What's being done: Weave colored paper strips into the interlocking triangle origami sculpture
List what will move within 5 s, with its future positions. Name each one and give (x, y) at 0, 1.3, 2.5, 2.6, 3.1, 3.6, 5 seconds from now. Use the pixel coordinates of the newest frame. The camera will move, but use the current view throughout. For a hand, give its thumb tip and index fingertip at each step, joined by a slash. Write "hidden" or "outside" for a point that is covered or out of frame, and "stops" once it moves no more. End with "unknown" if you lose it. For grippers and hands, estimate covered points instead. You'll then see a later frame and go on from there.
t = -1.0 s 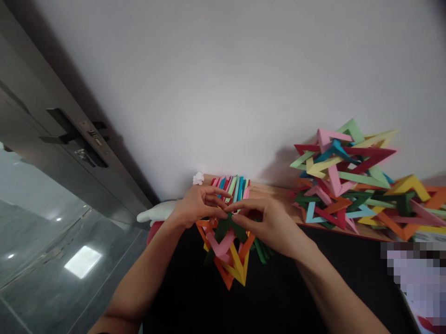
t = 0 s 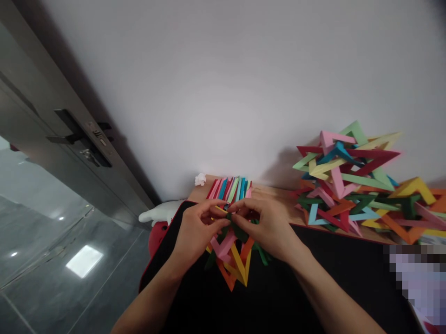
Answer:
pink, yellow and orange interlocking triangle origami sculpture: (230, 251) (224, 249) (221, 252) (222, 251) (221, 250) (220, 250) (224, 248)
left hand: (231, 222)/(229, 204) (225, 210)/(228, 200) (220, 225)/(227, 212) (220, 225)/(227, 212) (220, 225)/(225, 213) (221, 225)/(225, 214) (226, 227)/(228, 215)
right hand: (235, 217)/(227, 215) (238, 220)/(227, 218) (228, 220)/(221, 213) (229, 219)/(223, 214) (229, 219)/(222, 220) (227, 220)/(222, 223) (230, 222)/(224, 220)

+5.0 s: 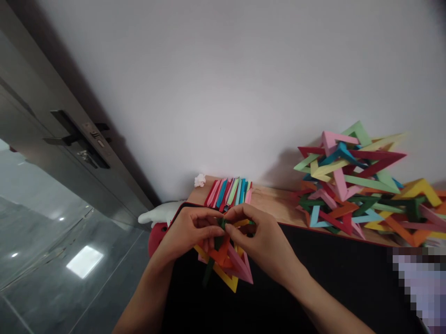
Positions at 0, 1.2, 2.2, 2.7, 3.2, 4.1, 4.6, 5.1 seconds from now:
pink, yellow and orange interlocking triangle origami sculpture: (224, 254) (226, 256) (224, 258) (224, 258) (223, 258) (223, 260) (222, 261) (222, 263)
left hand: (226, 232)/(228, 219) (228, 229)/(228, 220) (225, 228)/(228, 223) (226, 227)/(228, 222) (225, 228)/(228, 222) (225, 226)/(227, 223) (223, 228)/(224, 227) (223, 245)/(224, 223)
right hand: (229, 226)/(224, 224) (228, 223)/(224, 221) (226, 228)/(224, 224) (228, 227)/(225, 224) (227, 230)/(223, 226) (227, 229)/(221, 226) (226, 226)/(220, 226) (221, 232)/(212, 232)

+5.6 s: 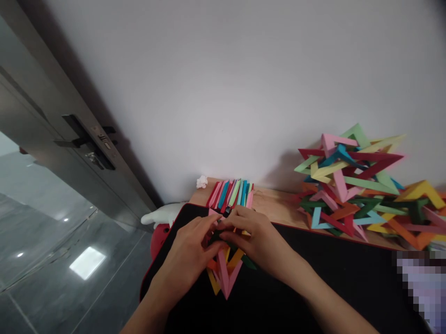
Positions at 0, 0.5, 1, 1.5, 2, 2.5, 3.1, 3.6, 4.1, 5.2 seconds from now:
pink, yellow and orange interlocking triangle origami sculpture: (224, 261) (224, 259) (222, 258) (218, 253) (223, 240) (222, 236) (225, 233) (226, 240) (221, 219) (226, 250)
left hand: (222, 241)/(224, 216) (225, 243)/(227, 226) (217, 234)/(222, 222) (209, 230)/(212, 218) (206, 242)/(210, 226) (206, 235)/(203, 238) (208, 233)/(206, 232) (188, 222)/(187, 216) (197, 218)/(199, 207) (214, 240)/(223, 235)
right hand: (223, 232)/(214, 231) (224, 227)/(221, 235) (223, 226)/(214, 230) (224, 224)/(215, 229) (240, 209)/(231, 214) (245, 213)/(234, 215) (245, 216)/(235, 220) (248, 215)/(242, 220) (253, 238)/(252, 239) (247, 237)/(242, 236)

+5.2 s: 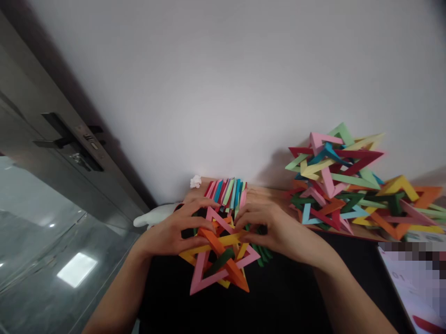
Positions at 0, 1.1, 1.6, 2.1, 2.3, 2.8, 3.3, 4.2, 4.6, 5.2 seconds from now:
pink, yellow and orange interlocking triangle origami sculpture: (220, 251) (217, 244) (216, 243) (216, 235) (216, 235) (214, 232) (212, 229) (201, 220) (198, 221) (204, 221)
dark green folded paper strip: hidden hidden hidden hidden hidden (260, 236) (260, 214) (241, 193) (233, 202) (220, 215)
left hand: (207, 242)/(217, 236) (197, 226)/(201, 233) (197, 222)/(202, 229) (196, 217)/(203, 213) (206, 250)/(205, 226) (203, 238)/(203, 220) (203, 230)/(202, 214) (181, 213)/(178, 199) (178, 213)/(177, 200) (185, 213)/(186, 200)
right hand: (240, 236)/(236, 237) (240, 240)/(239, 249) (239, 237)/(240, 250) unknown

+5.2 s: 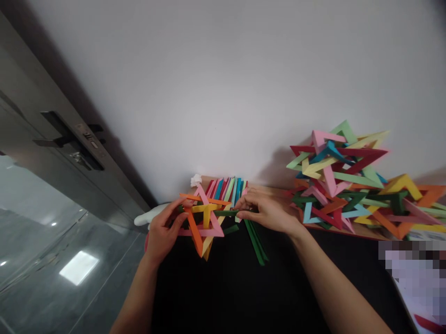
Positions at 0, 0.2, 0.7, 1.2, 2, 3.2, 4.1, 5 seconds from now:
pink, yellow and orange interlocking triangle origami sculpture: (205, 220) (205, 220) (209, 219) (212, 221) (212, 231) stops
dark green folded paper strip: (221, 213) (220, 213) (206, 216) (209, 219) hidden (206, 219) stops
left hand: (186, 212)/(187, 199) (186, 211)/(187, 197) (196, 217)/(195, 199) (201, 216)/(203, 207) (207, 222)/(209, 209) (204, 221)/(201, 216) (202, 220)/(199, 214) (204, 219)/(203, 216)
right hand: (236, 214)/(236, 216) (237, 211)/(240, 213) (231, 211)/(230, 214) (238, 205)/(237, 207) (211, 224)/(210, 225) (211, 221)/(207, 219) stops

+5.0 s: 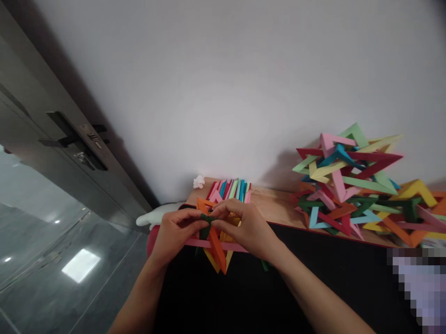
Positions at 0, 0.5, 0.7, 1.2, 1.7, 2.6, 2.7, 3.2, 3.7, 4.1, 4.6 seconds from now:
pink, yellow and orange interlocking triangle origami sculpture: (217, 238) (217, 238) (217, 239) (217, 239) (217, 240) (213, 240) (212, 240) (209, 236) (211, 229) (211, 230) (208, 228)
dark green folded paper strip: (210, 221) (210, 222) (210, 223) (210, 222) (211, 225) (215, 228) (215, 228) (208, 229) (216, 230) (217, 232) (213, 231)
left hand: (208, 223)/(208, 219) (210, 225)/(211, 221) (210, 225)/(212, 224) (210, 224)/(212, 224) (212, 228)/(212, 227) (205, 226)/(207, 222) (205, 228)/(208, 224) (196, 221)/(195, 217) (191, 217)/(192, 209) (191, 218)/(191, 214) (187, 216)/(185, 212)
right hand: (214, 222)/(212, 221) (214, 222)/(213, 221) (214, 223)/(213, 222) (215, 224)/(213, 223) (214, 228)/(213, 224) (214, 230)/(210, 221) (213, 231)/(209, 222) (211, 227)/(210, 224) (236, 215)/(235, 218) (239, 226)/(240, 229) (247, 235)/(248, 241)

